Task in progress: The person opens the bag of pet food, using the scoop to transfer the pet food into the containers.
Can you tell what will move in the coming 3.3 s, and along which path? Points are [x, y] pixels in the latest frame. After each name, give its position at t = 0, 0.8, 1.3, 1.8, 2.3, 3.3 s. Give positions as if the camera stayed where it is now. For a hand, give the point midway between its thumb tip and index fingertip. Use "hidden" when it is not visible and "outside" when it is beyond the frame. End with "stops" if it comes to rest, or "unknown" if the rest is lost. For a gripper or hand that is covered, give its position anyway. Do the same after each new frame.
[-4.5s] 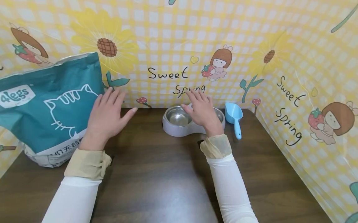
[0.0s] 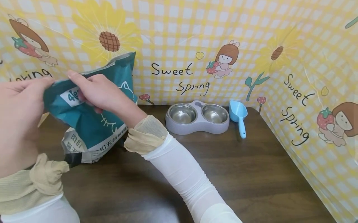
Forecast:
right hand: [74, 89] [75, 92] [79, 93] [82, 94] [83, 94] [92, 96]

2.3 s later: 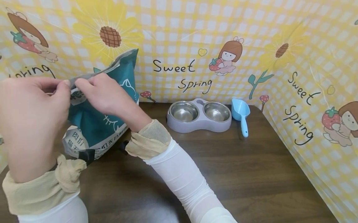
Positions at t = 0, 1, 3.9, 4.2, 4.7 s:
teal pet food bag: [98, 118] [99, 115] [100, 109] [103, 108] [97, 101]
left hand: [60, 82] [57, 76] [72, 75] [57, 75] [51, 57]
right hand: [83, 91] [93, 93] [126, 73] [142, 75] [128, 78]

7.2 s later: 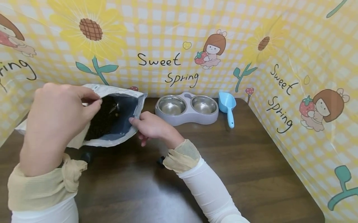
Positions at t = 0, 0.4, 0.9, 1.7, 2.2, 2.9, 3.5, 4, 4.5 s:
left hand: [92, 98] [89, 93] [97, 100] [90, 98] [91, 108] [87, 106] [83, 103] [82, 104] [72, 106]

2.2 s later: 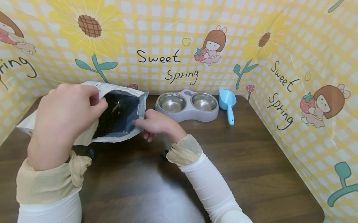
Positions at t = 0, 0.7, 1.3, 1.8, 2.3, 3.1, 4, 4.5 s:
teal pet food bag: [96, 113] [96, 114] [93, 113] [93, 114] [88, 115] [96, 112] stops
left hand: [90, 105] [86, 103] [82, 100] [81, 101] [71, 103] [85, 99] [80, 101] [82, 101]
right hand: [134, 127] [134, 129] [135, 128] [133, 126] [122, 124] [134, 120] [134, 126] [137, 120]

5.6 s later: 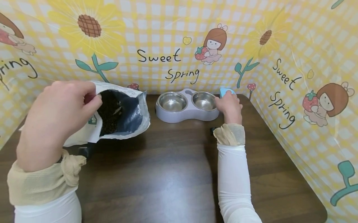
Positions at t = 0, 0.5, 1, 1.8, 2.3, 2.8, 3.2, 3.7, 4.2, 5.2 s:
light blue plastic scoop: [226, 93] [227, 99] [228, 99] [228, 100] [227, 101] [226, 102] [226, 104] [228, 100] [221, 92] [184, 96]
right hand: [216, 95] [225, 105] [223, 109] [222, 114] [224, 114] [222, 115] [224, 116] [226, 111] [224, 105] [200, 106]

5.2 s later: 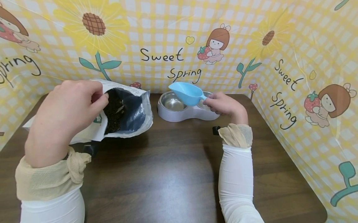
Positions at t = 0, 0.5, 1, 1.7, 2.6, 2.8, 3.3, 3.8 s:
light blue plastic scoop: [190, 95] [178, 107] [169, 112] [144, 113] [129, 113] [127, 112] stops
right hand: [202, 106] [200, 114] [194, 118] [165, 122] [143, 120] [142, 121] [137, 120] [132, 122]

